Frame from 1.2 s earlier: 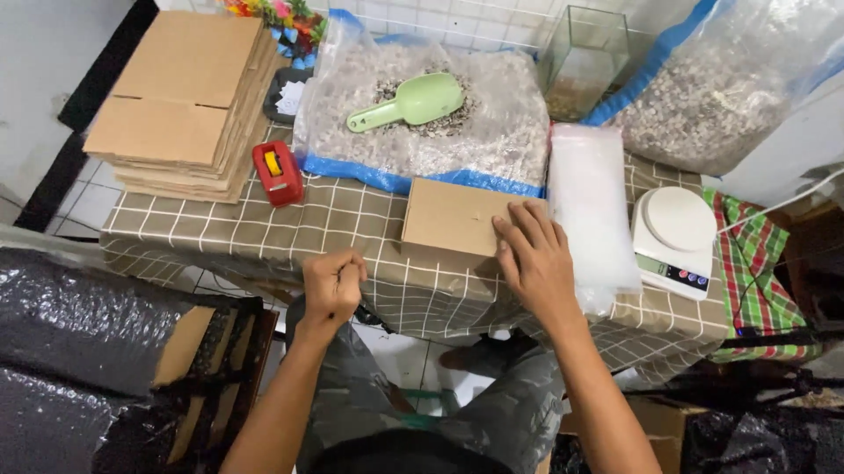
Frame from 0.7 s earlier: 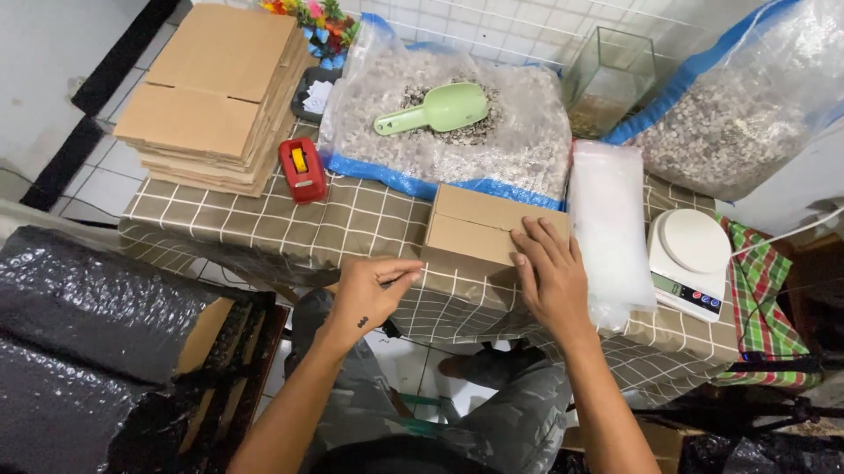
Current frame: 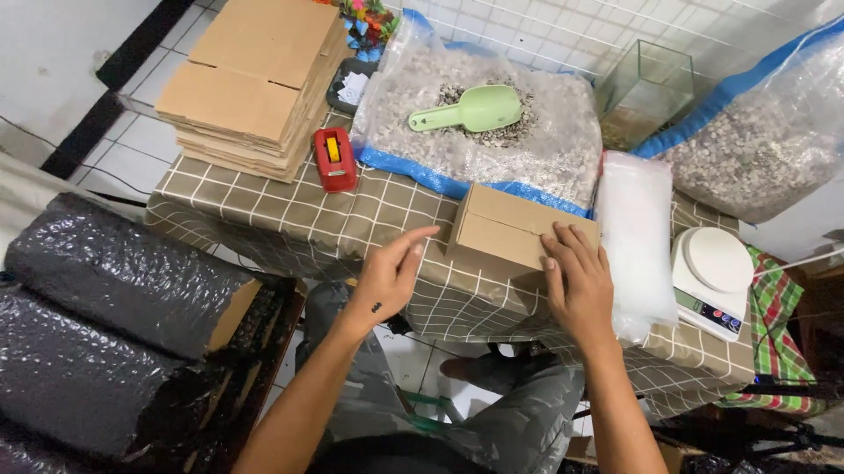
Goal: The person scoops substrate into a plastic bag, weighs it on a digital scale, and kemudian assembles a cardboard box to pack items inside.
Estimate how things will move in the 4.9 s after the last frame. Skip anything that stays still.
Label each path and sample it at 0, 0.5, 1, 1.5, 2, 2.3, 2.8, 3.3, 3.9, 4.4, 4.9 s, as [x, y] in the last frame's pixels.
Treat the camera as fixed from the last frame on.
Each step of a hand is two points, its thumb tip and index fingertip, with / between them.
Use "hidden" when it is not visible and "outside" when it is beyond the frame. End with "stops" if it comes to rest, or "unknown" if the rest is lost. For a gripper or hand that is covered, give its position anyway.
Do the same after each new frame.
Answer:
strip of clear tape: hidden hidden hidden hidden hidden [341, 182] [340, 187] [415, 214] [474, 206] stops
left hand: [417, 251]/[439, 235] [433, 319]/[439, 243] [439, 304]/[431, 263] [334, 164]/[340, 187] [335, 160]/[328, 168] [341, 164]/[339, 174] [344, 190]/[344, 192] [414, 207]/[419, 206] [476, 217]/[473, 201] [471, 209]/[463, 196] [468, 209]/[458, 199]

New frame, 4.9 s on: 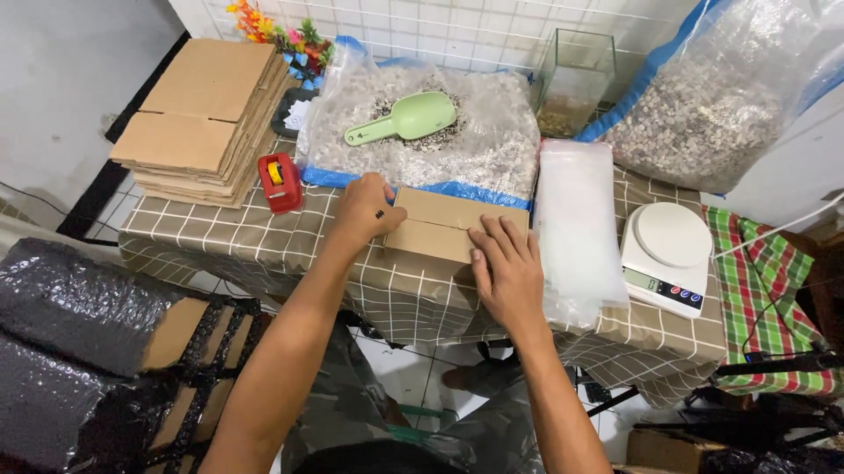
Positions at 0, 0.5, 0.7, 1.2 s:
left hand: [396, 211]/[389, 203] [395, 207]/[384, 194] [393, 228]/[382, 203] [266, 175]/[261, 178]

